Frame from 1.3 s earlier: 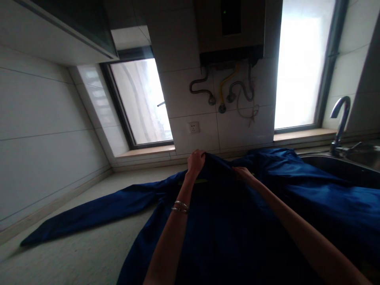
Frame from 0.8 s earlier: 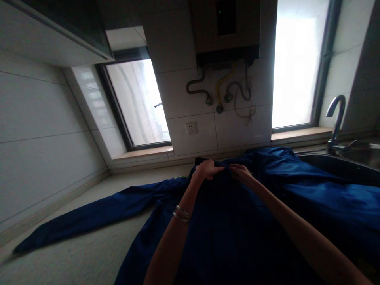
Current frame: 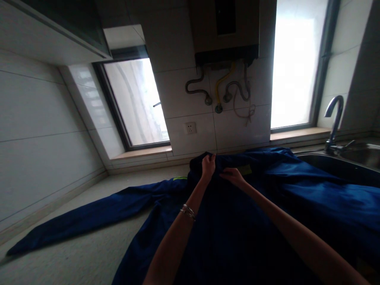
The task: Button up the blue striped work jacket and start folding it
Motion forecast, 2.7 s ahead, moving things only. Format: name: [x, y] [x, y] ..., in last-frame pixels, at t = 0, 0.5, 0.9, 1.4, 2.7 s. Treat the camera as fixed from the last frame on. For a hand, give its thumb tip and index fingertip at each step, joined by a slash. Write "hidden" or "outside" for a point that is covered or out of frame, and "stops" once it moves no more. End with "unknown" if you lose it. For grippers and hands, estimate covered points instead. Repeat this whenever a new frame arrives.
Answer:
left hand: [214, 155]/[214, 161] [218, 156]/[216, 160] [220, 162]/[220, 164] [225, 170]/[226, 168] [195, 166]/[190, 161]
right hand: [220, 175]/[223, 176] [224, 174]/[226, 173] [225, 173]/[227, 170] [230, 160]/[230, 160] [220, 159]/[220, 156]

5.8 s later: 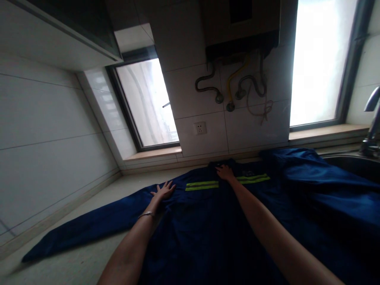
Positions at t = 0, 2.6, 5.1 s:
left hand: [175, 185]/[172, 181] [233, 176]/[235, 176] [211, 175]/[206, 173]

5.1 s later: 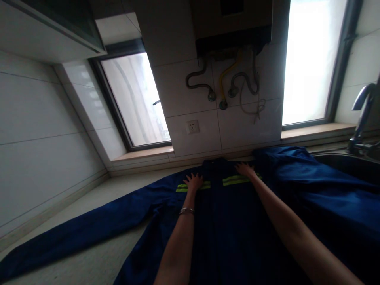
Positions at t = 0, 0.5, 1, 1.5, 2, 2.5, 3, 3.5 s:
blue work jacket with yellow-green stripes: [222, 225] [221, 225] [222, 225] [221, 224] [221, 225] [223, 228] [222, 236] [223, 242]
left hand: [203, 175]/[198, 173] [212, 175]/[206, 166] [219, 179]/[216, 173] [221, 180]/[219, 172] [221, 180]/[219, 172] [220, 180]/[218, 172] [193, 184]/[192, 178] [162, 210]/[163, 201]
right hand: [236, 166]/[237, 165] [238, 165]/[239, 164] [220, 174]/[220, 167] [231, 164]/[232, 163] [235, 168]/[236, 164] [212, 208]/[214, 194] [212, 210]/[214, 196] unknown

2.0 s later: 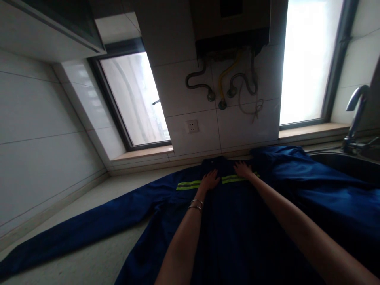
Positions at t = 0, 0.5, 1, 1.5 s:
blue work jacket with yellow-green stripes: [221, 222] [223, 225] [222, 233] [223, 239]
left hand: [221, 179]/[218, 171] [219, 179]/[218, 171] [194, 183]/[192, 177] [164, 208]/[164, 200]
right hand: [234, 167]/[235, 163] [212, 206]/[214, 192] [213, 207]/[214, 194] unknown

